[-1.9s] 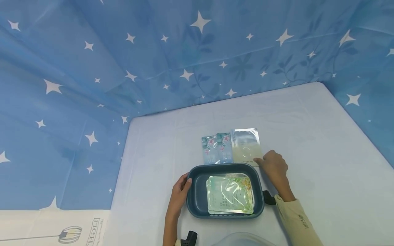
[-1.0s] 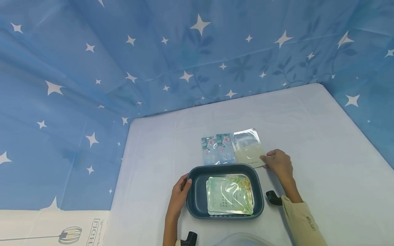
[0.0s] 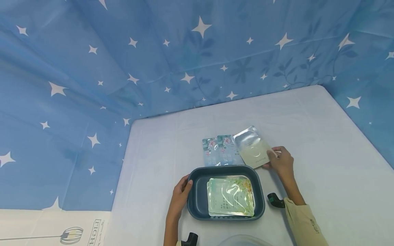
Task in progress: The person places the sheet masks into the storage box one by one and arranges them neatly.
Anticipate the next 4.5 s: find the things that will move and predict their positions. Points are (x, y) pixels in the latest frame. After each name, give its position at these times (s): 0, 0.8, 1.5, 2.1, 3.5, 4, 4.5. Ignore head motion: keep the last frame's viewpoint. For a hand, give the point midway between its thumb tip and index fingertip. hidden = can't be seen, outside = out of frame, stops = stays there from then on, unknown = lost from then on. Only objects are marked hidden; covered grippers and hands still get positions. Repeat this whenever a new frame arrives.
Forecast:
silver sheet mask packet: (253, 148) (255, 146) (255, 140) (246, 148) (233, 186) (232, 191) (232, 194)
right hand: (275, 151) (272, 151) (275, 145) (264, 146) (246, 175) (243, 179) (245, 178)

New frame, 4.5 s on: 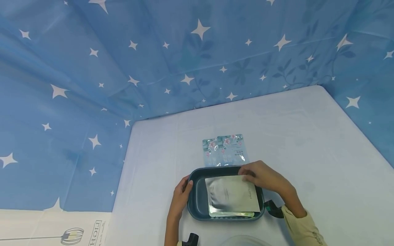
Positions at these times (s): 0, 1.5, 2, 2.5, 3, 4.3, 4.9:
right hand: (244, 179) (256, 160) (258, 161) (257, 167) (255, 166) (263, 161) (258, 156)

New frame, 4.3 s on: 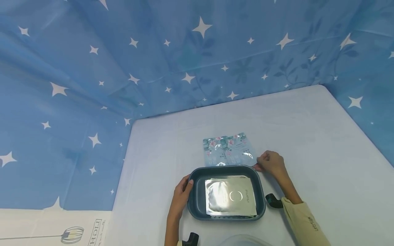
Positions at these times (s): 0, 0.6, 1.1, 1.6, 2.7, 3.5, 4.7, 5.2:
blue floral sheet mask packet: (240, 150) (240, 149) (242, 148) (246, 146) (247, 141) (245, 135) (228, 179) (230, 184)
right hand: (264, 161) (259, 156) (260, 155) (265, 151) (266, 146) (266, 142) (245, 170) (244, 174)

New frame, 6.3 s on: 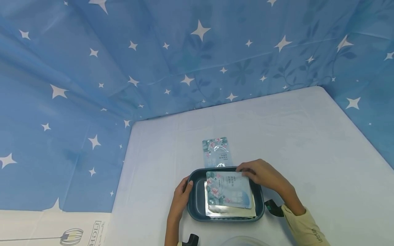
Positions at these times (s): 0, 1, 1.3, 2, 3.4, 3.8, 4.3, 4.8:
blue floral sheet mask packet: (228, 189) (226, 199) stops
right hand: (244, 174) (244, 173) (245, 168) (248, 156) (233, 149) (232, 150) (230, 142) (233, 141)

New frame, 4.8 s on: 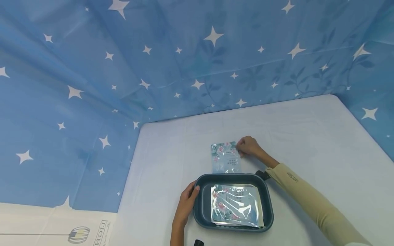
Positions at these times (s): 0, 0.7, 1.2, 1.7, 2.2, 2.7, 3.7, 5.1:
blue floral sheet mask packet: (226, 158) (233, 153) (235, 150) (237, 148) (241, 143) (241, 148) (237, 194) (236, 204)
right hand: (241, 147) (246, 141) (245, 143) (246, 142) (252, 135) (249, 138) (235, 182) (234, 189)

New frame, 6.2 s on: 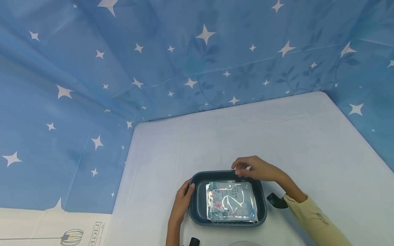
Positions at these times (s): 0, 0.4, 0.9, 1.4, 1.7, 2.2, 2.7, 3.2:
dark blue storage box: (228, 198) (228, 198) (228, 198) (229, 197) (231, 186) (230, 160) (231, 146) (230, 138)
blue floral sheet mask packet: (230, 201) (230, 201) (232, 201) (233, 199) (235, 190) (235, 165) (235, 150) (234, 142)
left hand: (198, 182) (195, 184) (196, 198) (200, 198) (200, 190) (201, 167) (206, 157) (208, 153)
right hand: (238, 173) (253, 167) (264, 186) (265, 187) (266, 178) (266, 156) (267, 141) (267, 133)

